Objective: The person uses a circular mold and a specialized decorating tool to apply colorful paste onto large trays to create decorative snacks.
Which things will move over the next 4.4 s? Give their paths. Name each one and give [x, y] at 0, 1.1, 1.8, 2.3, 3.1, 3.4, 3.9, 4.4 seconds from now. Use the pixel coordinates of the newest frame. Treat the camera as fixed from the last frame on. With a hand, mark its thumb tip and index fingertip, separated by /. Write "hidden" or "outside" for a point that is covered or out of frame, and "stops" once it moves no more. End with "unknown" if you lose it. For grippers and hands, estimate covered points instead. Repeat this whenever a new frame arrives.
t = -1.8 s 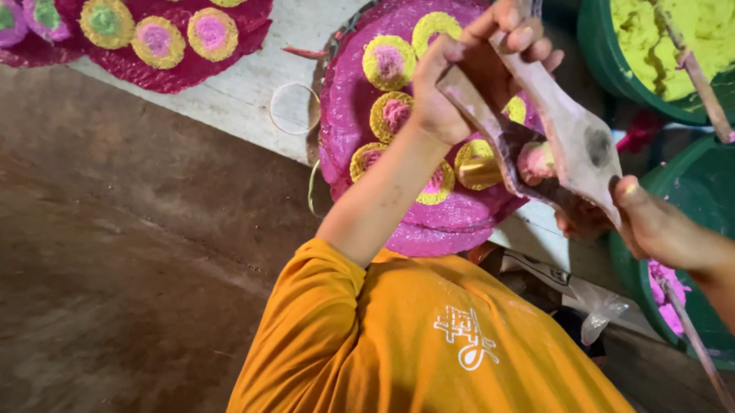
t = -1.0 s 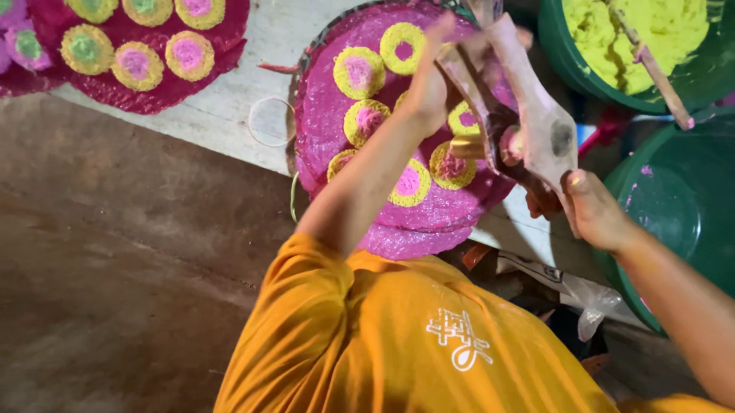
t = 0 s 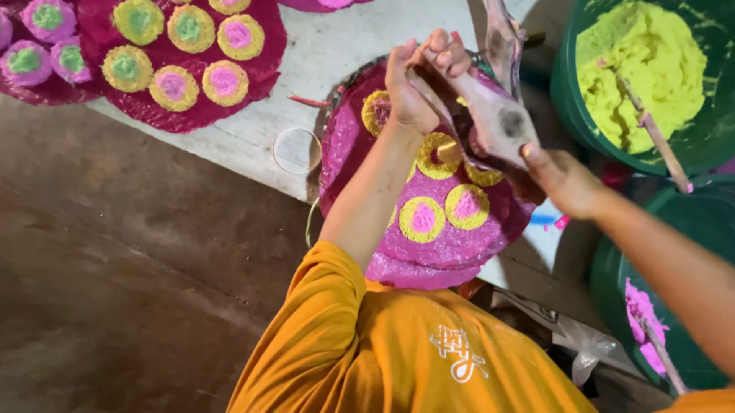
wooden dough press with brass nozzle: [491, 126] [572, 152] [574, 253] [583, 256] [525, 145] [526, 141] [533, 93] [505, 79]
left hand: [410, 38]/[434, 51] [466, 178]/[469, 133] [550, 301]/[564, 270] [560, 286]/[553, 273] [459, 43]/[477, 71] [459, 46]/[477, 68] outside/[477, 6] outside/[449, 9]
right hand: [528, 147]/[523, 183] [595, 183]/[520, 203] [543, 265]/[515, 306] [569, 269]/[525, 298] [549, 169]/[541, 204] [552, 162]/[542, 201] [568, 115]/[547, 158] [531, 103]/[524, 138]

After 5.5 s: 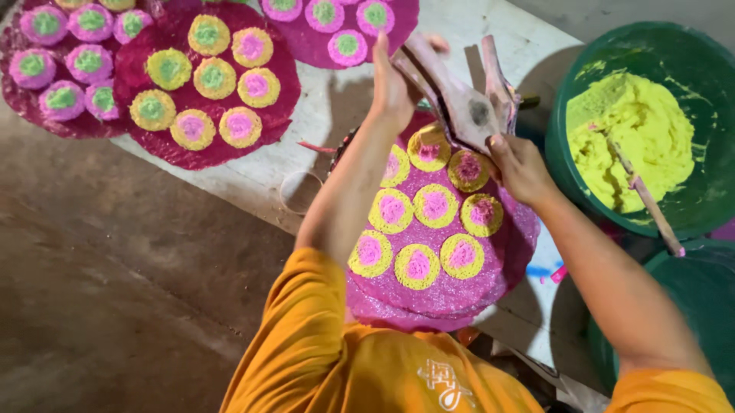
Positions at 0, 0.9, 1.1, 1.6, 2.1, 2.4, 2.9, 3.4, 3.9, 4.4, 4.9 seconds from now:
wooden dough press with brass nozzle: [465, 112] [562, 270] [552, 267] [566, 269] [577, 264] stops
round magenta sheet with ten yellow and pink snacks: [431, 209] [431, 209] [431, 209] [431, 209] [440, 199] [445, 196] [465, 201] [469, 213] [420, 129] [348, 62] [348, 62]
left hand: [385, 42]/[428, 55] [327, 205]/[325, 189] [332, 211]/[328, 198] [352, 212]/[342, 199] [360, 193]/[340, 164] [364, 195]/[350, 171] [381, 184]/[375, 167] [387, 185]/[402, 162] [308, 100]/[327, 56] [228, 51]/[223, 21] [317, 196]/[308, 177]
right hand: [494, 137]/[493, 166] [536, 302]/[551, 306] [527, 301]/[554, 305] [525, 257]/[538, 245] [509, 212]/[525, 198] [518, 210]/[531, 197] [533, 219]/[540, 223] [539, 228]/[545, 228] [501, 102]/[505, 105] [404, 58]/[409, 36] [433, 251]/[452, 232]

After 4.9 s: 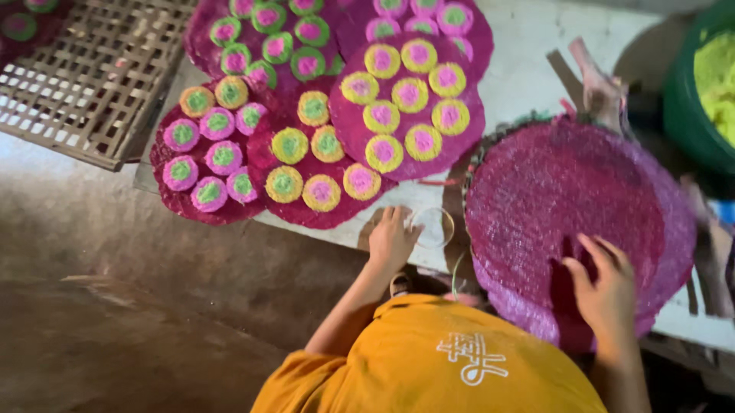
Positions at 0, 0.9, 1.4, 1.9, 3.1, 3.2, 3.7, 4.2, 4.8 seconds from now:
wooden dough press with brass nozzle: [603, 98] [603, 98] [624, 75] [628, 38] outside outside [728, 308] [728, 296] [657, 297]
white ring mold: [431, 227] [552, 240] [627, 282] stops
left hand: [420, 227]/[407, 211] [513, 229]/[506, 216] [517, 273]/[496, 245] [514, 263]/[499, 240] [714, 390]/[726, 362] [699, 377]/[708, 344] [662, 333]/[691, 310] [687, 325]/[706, 300] [626, 327]/[636, 295]
right hand: [563, 255]/[579, 231] [664, 256]/[671, 248] [618, 97]/[639, 78] [623, 58]/[648, 30] outside outside outside outside outside

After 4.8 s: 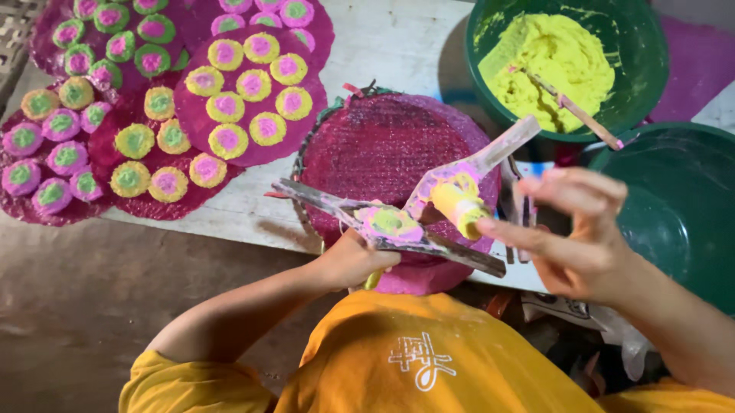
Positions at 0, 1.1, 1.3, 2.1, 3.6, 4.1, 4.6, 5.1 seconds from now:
wooden dough press with brass nozzle: [402, 225] [434, 96] [481, 63] [475, 48] [387, 143] [393, 143] [348, 180] [342, 181]
wooden spatula with yellow paste: [566, 103] [592, 58] [596, 5] [568, 61] [461, 144] [478, 135] [471, 161] [462, 161]
left hand: [395, 258]/[408, 230] [438, 123]/[439, 120] [482, 92]/[481, 91] [477, 65]/[452, 50] [388, 144]/[369, 119] [376, 136]/[358, 102] [390, 185]/[384, 165] [381, 181]/[351, 144]
right hand: [532, 219]/[486, 223] [613, 68]/[610, 59] [609, 20]/[606, 23] [576, 68]/[565, 62] [470, 172]/[458, 149] [480, 145]/[473, 139] [497, 169]/[482, 162] [493, 167]/[483, 160]

